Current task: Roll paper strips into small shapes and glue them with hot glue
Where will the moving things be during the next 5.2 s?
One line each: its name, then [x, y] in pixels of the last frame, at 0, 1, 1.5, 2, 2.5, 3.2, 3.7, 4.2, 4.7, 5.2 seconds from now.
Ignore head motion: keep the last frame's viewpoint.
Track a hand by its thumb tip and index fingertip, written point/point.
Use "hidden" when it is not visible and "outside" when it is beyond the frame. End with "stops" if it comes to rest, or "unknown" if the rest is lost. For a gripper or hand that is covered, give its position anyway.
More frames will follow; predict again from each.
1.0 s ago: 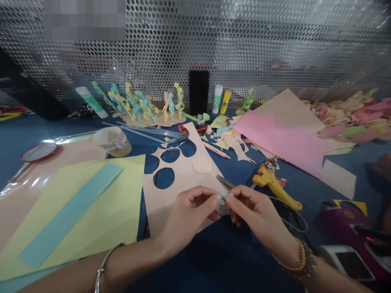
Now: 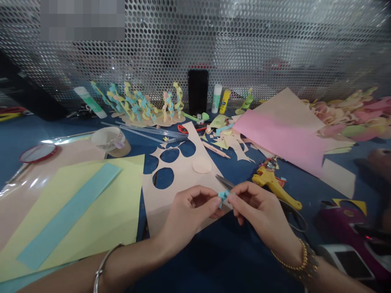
right hand: [227, 195]/[230, 200] [227, 195]/[229, 201] [222, 203]/[219, 195] [223, 198]/[220, 195] [223, 196]/[222, 201] [226, 192]/[226, 200] [222, 197]/[220, 200] [222, 197]/[219, 197] [223, 197]/[221, 201] [226, 194]/[223, 197]

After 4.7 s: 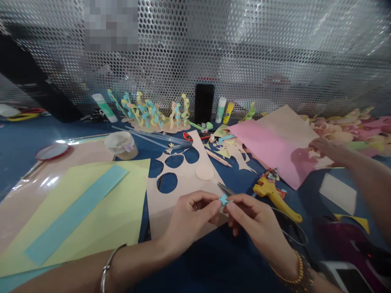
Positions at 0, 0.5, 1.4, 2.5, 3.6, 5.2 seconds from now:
narrow light blue paper strip: [224, 199] [224, 200] [225, 201] [225, 201] [221, 204] [230, 208]
left hand: [221, 201]/[224, 204] [226, 205]/[225, 207] [223, 201]/[223, 208] [225, 205]/[225, 207] [224, 211]/[226, 201] unknown
right hand: [226, 203]/[223, 208] [228, 201]/[225, 204] [229, 202]/[226, 207] [229, 199]/[227, 209] [225, 204]/[225, 215] [239, 207]/[234, 221]

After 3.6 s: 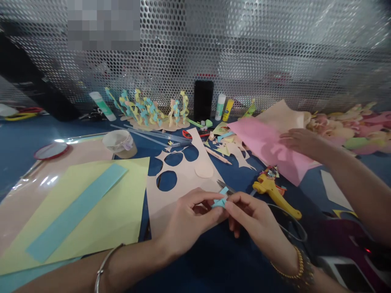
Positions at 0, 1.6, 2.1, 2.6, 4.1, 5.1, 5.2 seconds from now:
narrow light blue paper strip: [221, 201] [229, 205] [228, 204] hidden [223, 205] stops
right hand: [224, 201]/[224, 212] [238, 204]/[233, 218] [233, 205]/[229, 218] unknown

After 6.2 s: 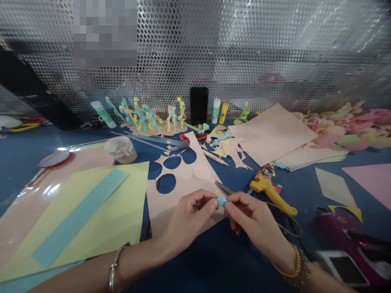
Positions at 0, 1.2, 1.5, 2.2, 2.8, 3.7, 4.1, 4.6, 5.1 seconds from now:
left hand: [215, 199]/[220, 202] [221, 206]/[223, 209] [223, 205]/[224, 209] [222, 206]/[222, 212] [223, 207]/[225, 207] [222, 204]/[225, 208] [223, 206]/[224, 211] [220, 199]/[220, 208] [224, 204]/[221, 204]

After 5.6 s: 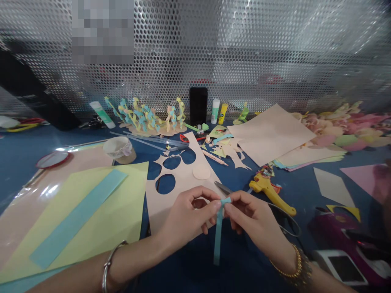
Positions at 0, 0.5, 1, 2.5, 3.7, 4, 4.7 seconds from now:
left hand: [222, 201]/[220, 202] [219, 198]/[219, 203] [220, 197]/[221, 206] [223, 206]/[222, 200] [225, 208]/[222, 212] [224, 206]/[223, 205] [222, 202]/[222, 206]

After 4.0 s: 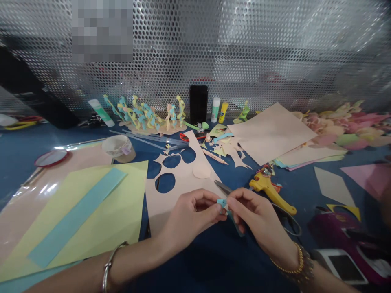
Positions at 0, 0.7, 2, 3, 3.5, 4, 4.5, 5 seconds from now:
left hand: [225, 205]/[223, 204] [222, 201]/[222, 205] [225, 202]/[219, 204] [220, 197]/[220, 203] [224, 203]/[222, 203] [222, 200]/[222, 202] stops

